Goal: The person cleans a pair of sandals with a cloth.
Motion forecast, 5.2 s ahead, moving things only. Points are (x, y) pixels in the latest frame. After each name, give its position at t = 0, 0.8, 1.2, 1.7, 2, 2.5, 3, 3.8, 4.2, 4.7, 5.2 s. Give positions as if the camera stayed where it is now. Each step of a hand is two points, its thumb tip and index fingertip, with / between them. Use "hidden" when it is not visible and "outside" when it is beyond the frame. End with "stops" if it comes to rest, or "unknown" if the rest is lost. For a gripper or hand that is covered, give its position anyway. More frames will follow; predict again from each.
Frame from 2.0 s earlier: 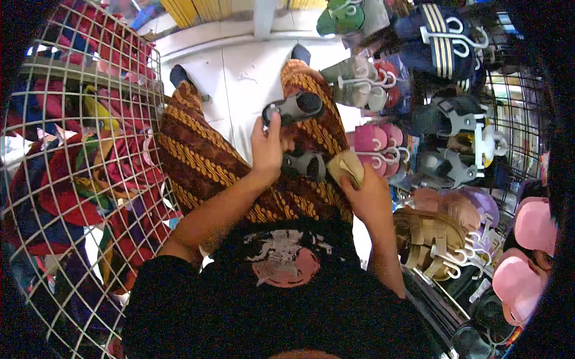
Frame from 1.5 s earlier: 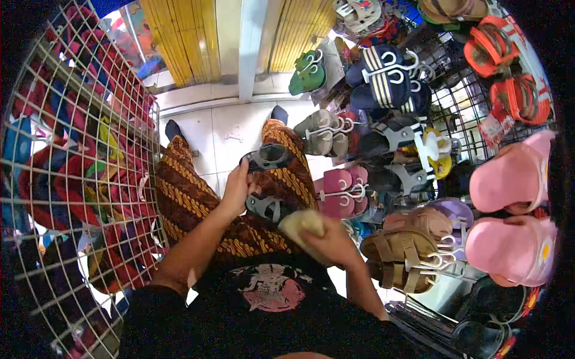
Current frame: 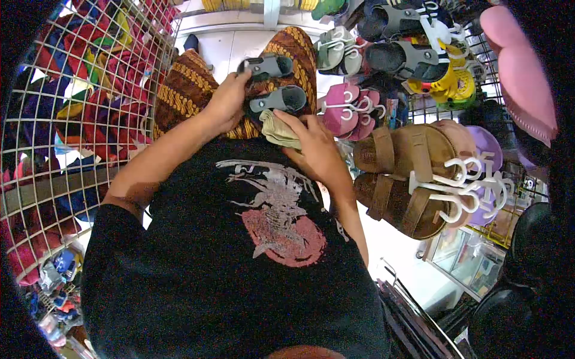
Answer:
pair of small black and gray sandals: (272, 84) (276, 91) (273, 82) (277, 53) (272, 57) (275, 56) (274, 59) (259, 55) (264, 62) (267, 63) (259, 66)
beige cleaning cloth: (280, 130) (288, 127) (286, 106) (278, 83) (278, 80) (262, 77) (266, 80) (279, 92) (282, 93) (331, 88) (310, 72)
left hand: (251, 67)/(259, 73) (288, 61)/(265, 74) (286, 79)/(296, 54) (268, 56)/(282, 42) (256, 64)/(281, 46) (267, 63)/(285, 48) (270, 63)/(287, 49) (265, 54)/(277, 40) (279, 59)/(285, 44) (286, 48)/(276, 41) (271, 50)/(265, 45)
right hand: (291, 150)/(282, 114) (293, 143)/(289, 108) (287, 121)/(290, 94) (286, 90)/(286, 71) (285, 84)/(278, 70) (275, 94)/(259, 62) (272, 101)/(260, 73) (274, 103)/(286, 73) (277, 104)/(292, 77) (319, 89)/(338, 85) (306, 79)/(320, 60)

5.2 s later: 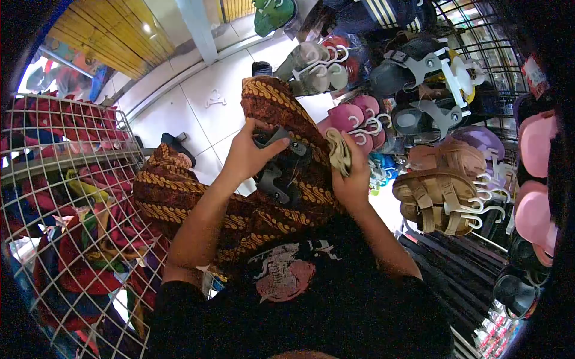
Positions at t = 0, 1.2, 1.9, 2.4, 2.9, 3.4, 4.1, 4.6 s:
pair of small black and gray sandals: (281, 163) (288, 171) (279, 161) (198, 81) (177, 73) (173, 72) (180, 64) (179, 59)
beige cleaning cloth: (339, 152) (337, 148) (317, 142) (235, 50) (180, 38) (172, 55) (193, 44) (209, 33)
left hand: (285, 141)/(266, 130) (291, 159)/(289, 142) (289, 157)/(283, 136) (174, 68)/(189, 65) (161, 69)/(170, 70) (162, 65)/(172, 66) (172, 55)/(182, 57) (162, 52)/(175, 45)
right hand: (338, 159)/(343, 135) (334, 157)/(339, 139) (315, 149)/(318, 132) (215, 38)/(220, 28) (174, 44)/(178, 27) (167, 58)/(169, 39) (176, 39)/(186, 34) (199, 10)/(201, 18)

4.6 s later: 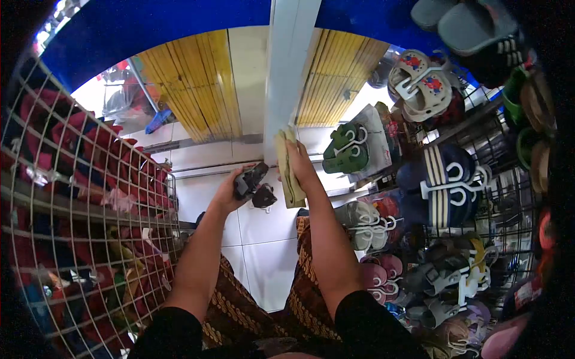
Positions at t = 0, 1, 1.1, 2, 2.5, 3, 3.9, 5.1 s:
pair of small black and gray sandals: (254, 184) (340, 331) (340, 329) (267, 328) (271, 323) (282, 331) (263, 299) (239, 254)
beige cleaning cloth: (288, 169) (349, 330) (347, 329) (283, 326) (299, 334) (309, 333) (337, 289) (248, 230)
left hand: (240, 169)/(254, 166) (334, 320)/(322, 303) (337, 326)/(321, 301) (276, 298)/(290, 287) (282, 308)/(295, 296) (301, 323)/(305, 299) (237, 270)/(261, 265) (246, 237)/(237, 233)
right hand: (288, 140)/(285, 146) (364, 316)/(348, 306) (366, 313)/(348, 303) (296, 338)/(281, 323) (304, 344)/(301, 332) (320, 335)/(307, 328) (335, 300)/(347, 279) (257, 235)/(243, 223)

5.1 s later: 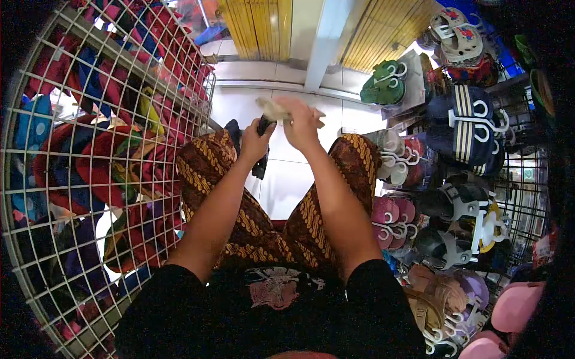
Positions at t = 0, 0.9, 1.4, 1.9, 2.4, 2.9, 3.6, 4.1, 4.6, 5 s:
pair of small black and gray sandals: (262, 144) (269, 128) (267, 123) (258, 119) (263, 132) (262, 135) (262, 135) (268, 145) (261, 123) (278, 121)
beige cleaning cloth: (280, 110) (300, 109) (286, 108) (292, 105) (288, 127) (293, 131) (309, 112) (299, 112) (234, 155) (238, 157)
left hand: (274, 125)/(266, 124) (274, 120)/(267, 108) (268, 118)/(260, 102) (230, 107)/(251, 102) (255, 108)/(256, 117) (242, 104)/(268, 110) (253, 122)/(270, 112) (273, 119)/(282, 117) (251, 114)/(266, 98) (246, 101)/(279, 95)
right hand: (288, 119)/(277, 102) (299, 114)/(298, 103) (294, 115)/(290, 103) (296, 109)/(300, 103) (280, 117)/(285, 110) (287, 105)/(282, 108) (319, 85)/(307, 89) (314, 90)/(306, 85) (243, 167)/(249, 154) (249, 167)/(246, 150)

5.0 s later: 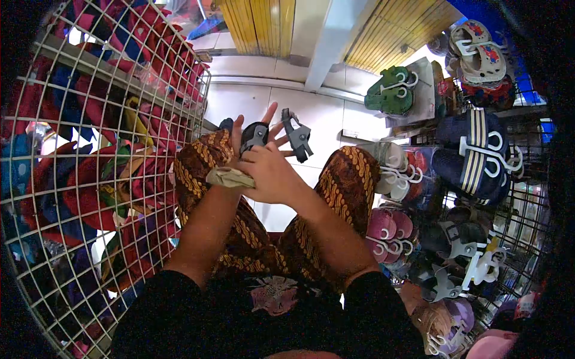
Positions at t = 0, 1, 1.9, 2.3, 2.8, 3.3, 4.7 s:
pair of small black and gray sandals: (274, 137) (265, 171) (323, 240) (324, 240) (321, 240) (318, 246) (321, 239)
beige cleaning cloth: (230, 178) (292, 214) (345, 284) (321, 276) (321, 276) (330, 274) (334, 291)
left hand: (239, 113)/(276, 105) (240, 144)/(255, 159) (299, 209)/(308, 201) (316, 216)/(309, 212) (315, 213)/(307, 220) (318, 215)/(317, 213) (307, 214)/(306, 215)
right hand: (242, 189)/(240, 170) (278, 209)/(296, 182) (343, 291)/(349, 281) (327, 290)/(330, 274) (329, 289)/(333, 275) (335, 287)/(338, 270) (340, 308)/(331, 278)

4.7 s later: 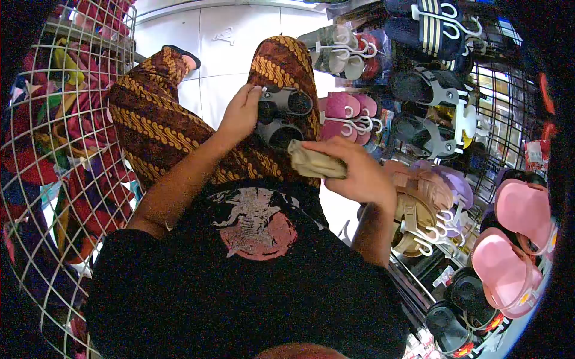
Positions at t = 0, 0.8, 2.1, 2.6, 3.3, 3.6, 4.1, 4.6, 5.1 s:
pair of small black and gray sandals: (282, 116) (284, 115) (279, 103) (287, 92) (311, 103) (304, 101) (300, 103) (290, 107) (297, 112)
beige cleaning cloth: (315, 162) (297, 175) (277, 152) (282, 136) (329, 143) (328, 129) (324, 128) (321, 145) (325, 138)
left hand: (260, 88)/(259, 94) (259, 90)/(261, 99) (250, 80)/(250, 92) (272, 93)/(263, 90) (313, 122)/(286, 99) (303, 115)/(279, 95) (298, 117)/(276, 97) (281, 119)/(280, 87) (288, 122)/(282, 93)
right hand: (330, 182)/(308, 145) (301, 200)/(282, 153) (289, 177)/(279, 140) (292, 153)/(281, 123) (332, 158)/(347, 139) (323, 138)/(347, 118) (320, 127)/(337, 123) (312, 142)/(311, 124) (316, 135)/(329, 94)

